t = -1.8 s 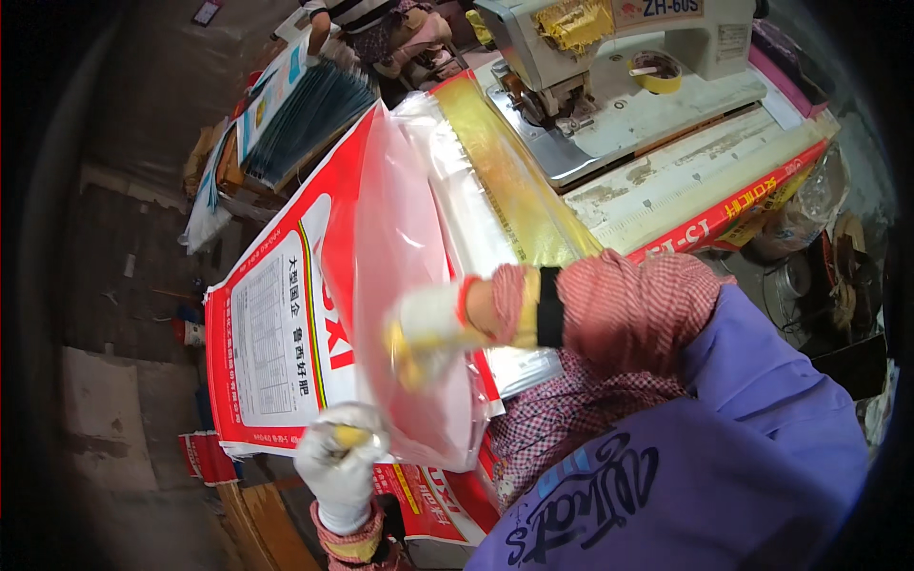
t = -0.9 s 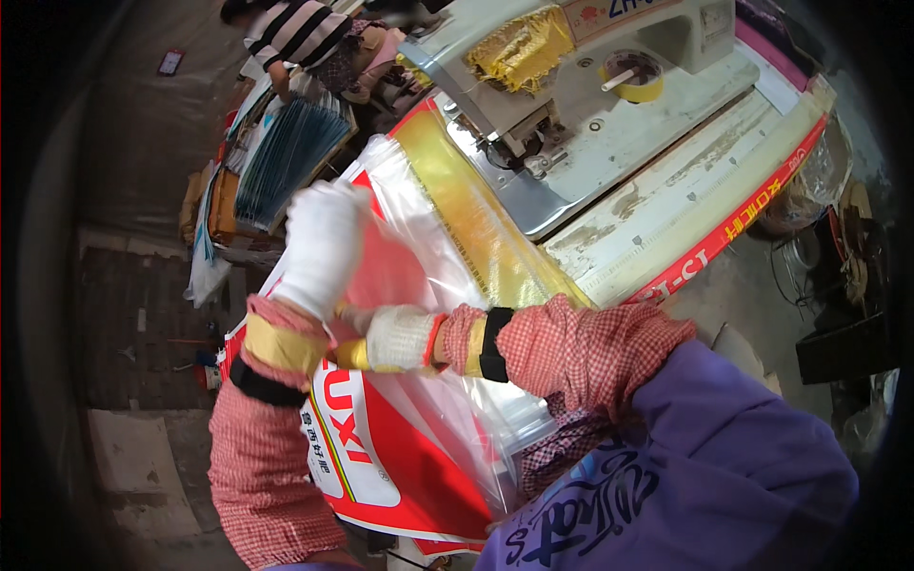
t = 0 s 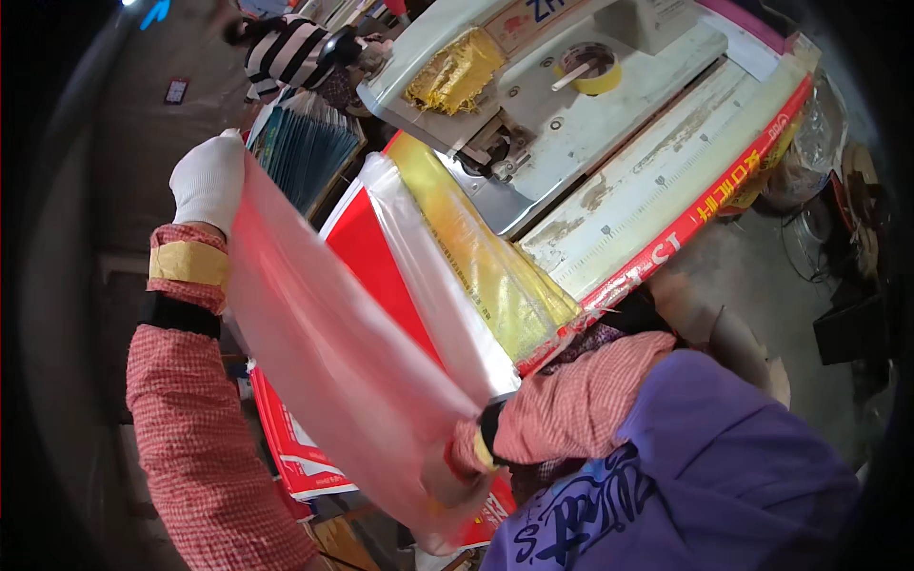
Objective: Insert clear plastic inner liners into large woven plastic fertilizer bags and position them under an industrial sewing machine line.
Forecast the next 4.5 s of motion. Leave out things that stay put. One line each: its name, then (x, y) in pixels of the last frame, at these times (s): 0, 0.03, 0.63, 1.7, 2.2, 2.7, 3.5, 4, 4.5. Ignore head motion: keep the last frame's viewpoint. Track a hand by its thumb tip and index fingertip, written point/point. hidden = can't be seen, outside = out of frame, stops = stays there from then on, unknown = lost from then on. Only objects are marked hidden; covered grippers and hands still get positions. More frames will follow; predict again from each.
red and white woven fertilizer bag with clear liner: (336, 364) (340, 365) (423, 361) (485, 358) (492, 341) (454, 318) (431, 241) (427, 265) (394, 224)
left hand: (228, 148)/(226, 152) (225, 150)/(222, 154) (251, 158)/(245, 173) (438, 172)/(436, 165) (442, 177)/(443, 172) (366, 143)/(361, 144) (458, 335)/(476, 283) (596, 450)/(587, 429) (541, 380)/(527, 366)
right hand: (414, 477)/(391, 465) (425, 464)/(403, 450) (521, 307)/(518, 252) (628, 367)/(622, 365) (632, 356)/(634, 329) (519, 270)/(524, 280) (492, 218)/(480, 208) (500, 276)/(499, 267) (543, 270)/(521, 289)

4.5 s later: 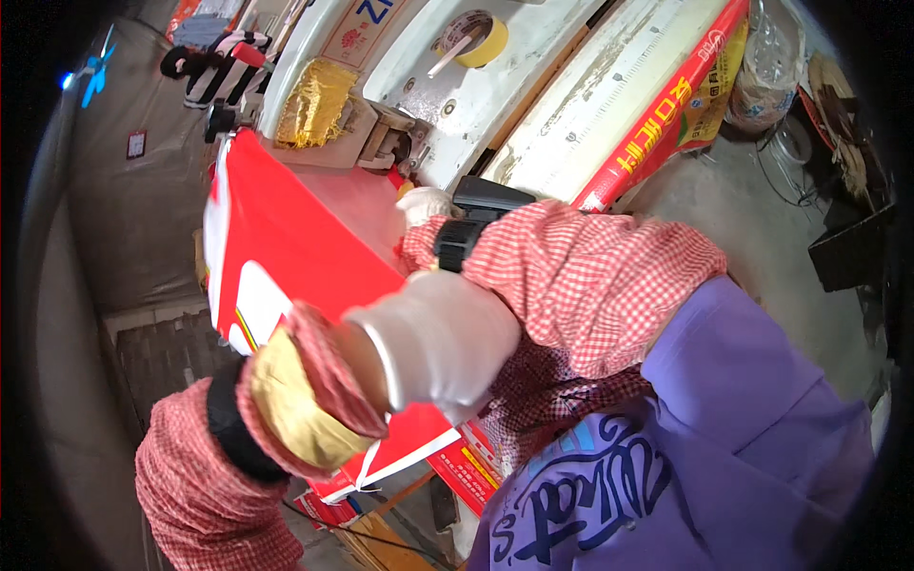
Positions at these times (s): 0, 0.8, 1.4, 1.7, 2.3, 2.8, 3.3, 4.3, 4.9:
red and white woven fertilizer bag with clear liner: (307, 250) (272, 248) (314, 265) (347, 295) (272, 264) (215, 314) (258, 424) (397, 531) (470, 497)
left hand: (462, 373)/(448, 360) (419, 414)/(396, 392) (512, 379)/(503, 365) (329, 289)/(341, 257) (446, 252)/(434, 252) (337, 334)/(341, 327) (214, 488)/(188, 488) outside/(479, 556) (590, 499)/(595, 489)
right hand: (470, 255)/(454, 276) (418, 270)/(426, 261) (358, 343)/(369, 340) (453, 247)/(466, 248) (417, 204)/(409, 194) (404, 233)/(365, 210) (379, 427)/(391, 406) (374, 366)/(354, 361) (460, 417)/(475, 397)

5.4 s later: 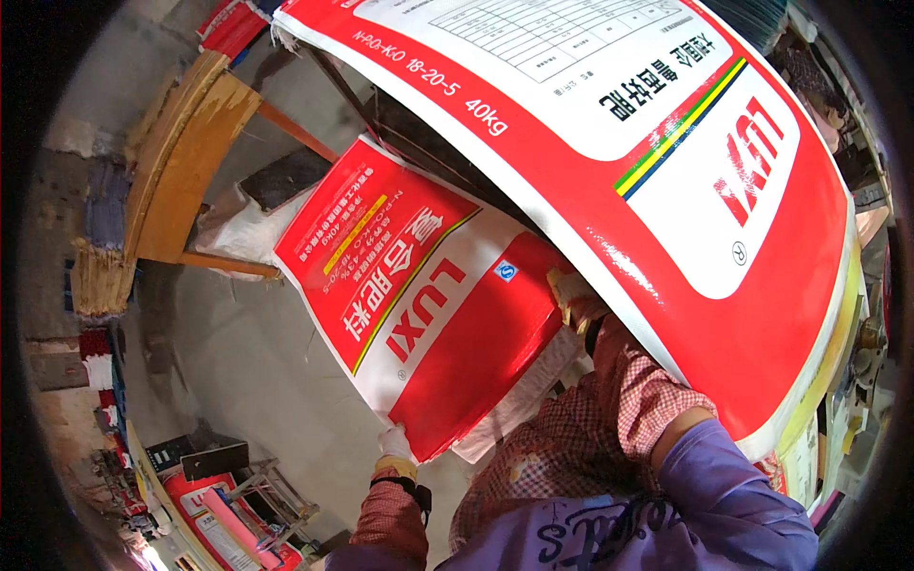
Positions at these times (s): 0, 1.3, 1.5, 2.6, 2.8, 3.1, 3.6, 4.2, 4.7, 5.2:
red and white woven fertilizer bag with clear liner: (414, 293) (542, 455) stops
red and white woven fertilizer bag with clear liner: (671, 128) (708, 164) (709, 167) (707, 170) (669, 150) (661, 181) (583, 229) (625, 151) (659, 191) (699, 233)
left hand: (402, 424)/(398, 429) (752, 446)/(762, 439) (765, 452)/(774, 452) (820, 428)/(833, 418) (754, 489)/(774, 481) (665, 549)/(665, 545) (824, 327)/(824, 325) unknown
right hand: (525, 277)/(545, 279) (731, 503)/(726, 493) (802, 425)/(778, 430) (718, 476)/(697, 455) (758, 331)/(753, 319) (845, 294)/(836, 264) (818, 345)/(821, 296) (727, 402)/(731, 329) (777, 443)/(776, 428) (807, 484)/(818, 472)

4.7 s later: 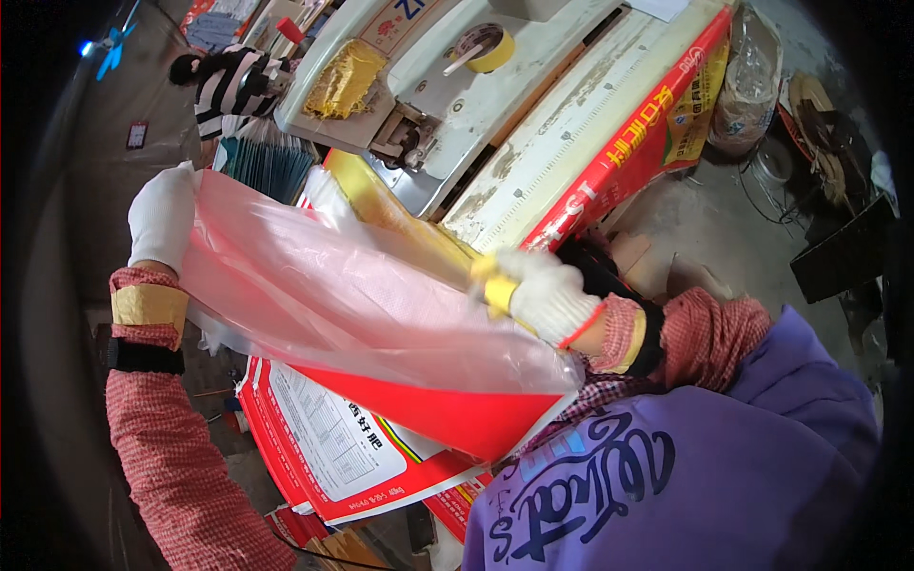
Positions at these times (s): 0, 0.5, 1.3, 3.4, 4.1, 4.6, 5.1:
red and white woven fertilizer bag with clear liner: (378, 343) (389, 332) (384, 323) (353, 236) (366, 269) (329, 237) (344, 248)
left hand: (193, 172)/(184, 183) (225, 161)/(215, 171) (247, 157)/(244, 161) (471, 342)/(500, 299) (531, 417)/(519, 407) (464, 327)/(436, 307) (398, 391)/(391, 380)
right hand: (476, 304)/(480, 286) (451, 316)/(436, 293) (415, 363)/(403, 349) (419, 224)/(410, 222) (463, 269)/(455, 246) (453, 294)/(445, 289) (413, 263)/(405, 262)

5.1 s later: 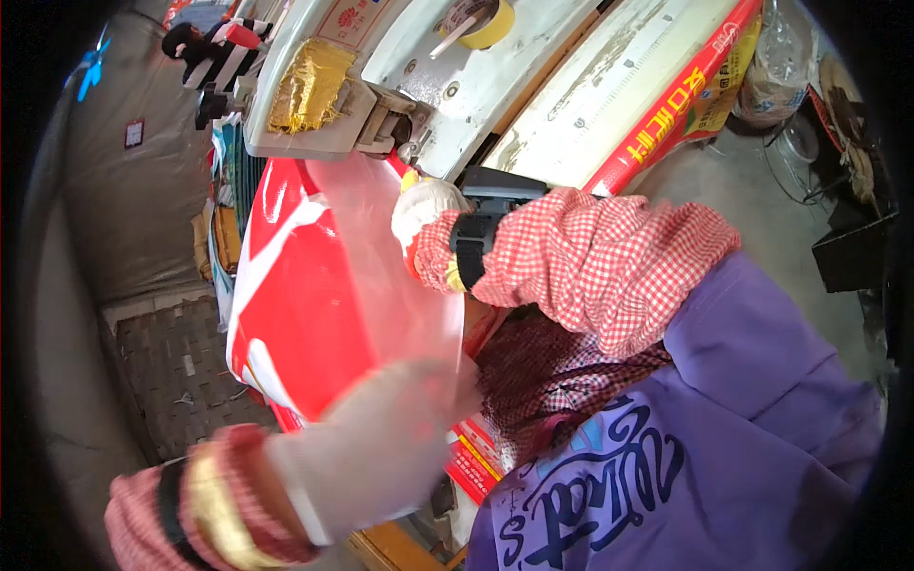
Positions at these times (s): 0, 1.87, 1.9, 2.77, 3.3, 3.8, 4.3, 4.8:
red and white woven fertilizer bag with clear liner: (328, 278) (278, 255) (276, 256) (302, 363) (346, 434) (438, 489) (496, 456) (497, 462)
left hand: (396, 437)/(389, 425) (429, 251)/(424, 250) (415, 238)/(411, 237) (286, 487)/(259, 494) (398, 476)/(404, 461) (500, 547)/(499, 535) (600, 478)/(604, 472) (603, 489)/(605, 490)
right hand: (407, 272)/(398, 271) (402, 205)/(397, 190) (396, 204)/(391, 191) (381, 472)/(382, 459) (391, 286)/(396, 310) (414, 426)/(435, 416) (503, 368)/(497, 360) (493, 407)/(497, 398)

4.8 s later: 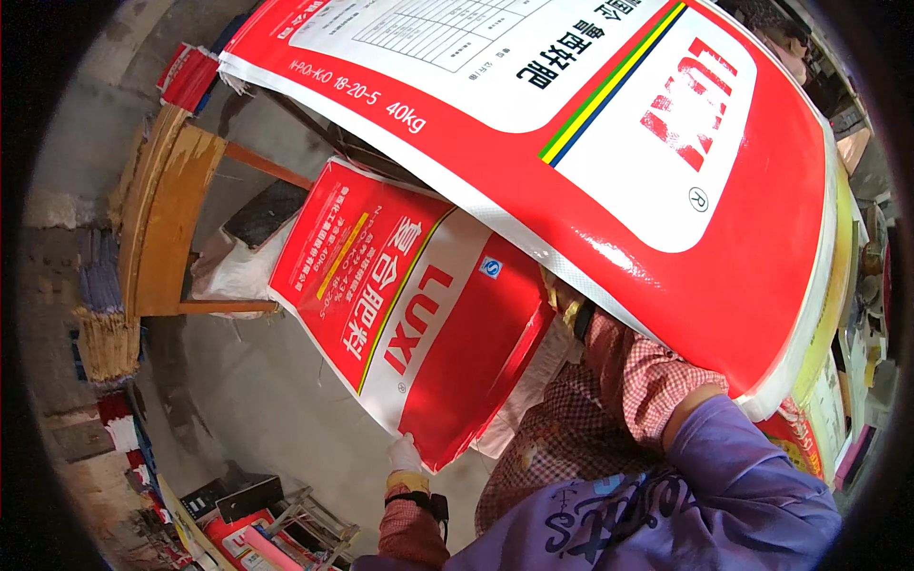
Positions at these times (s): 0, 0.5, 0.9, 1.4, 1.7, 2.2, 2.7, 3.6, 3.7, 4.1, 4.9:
red and white woven fertilizer bag with clear liner: (414, 307) (399, 317) (511, 373) stops
red and white woven fertilizer bag with clear liner: (621, 93) (621, 93) (621, 93) (629, 97) (624, 83) (593, 68) (602, 76) (548, 167) (556, 180) (539, 188) (648, 122)
left hand: (418, 440)/(416, 440) (389, 425)/(384, 424) (591, 373)/(593, 347) (734, 415)/(755, 418) (735, 432)/(764, 456) (776, 358)/(772, 333) (832, 290)/(820, 290) (828, 373)/(851, 363) unknown
right hand: (518, 293)/(522, 290) (494, 345)/(493, 332) (643, 472)/(624, 446) (795, 400)/(766, 395) (820, 366)/(781, 361) (772, 314)/(758, 302) (731, 349)/(737, 320) (771, 262)/(810, 193) (788, 254)/(810, 195) (829, 317)/(809, 233) (721, 350)/(716, 330)

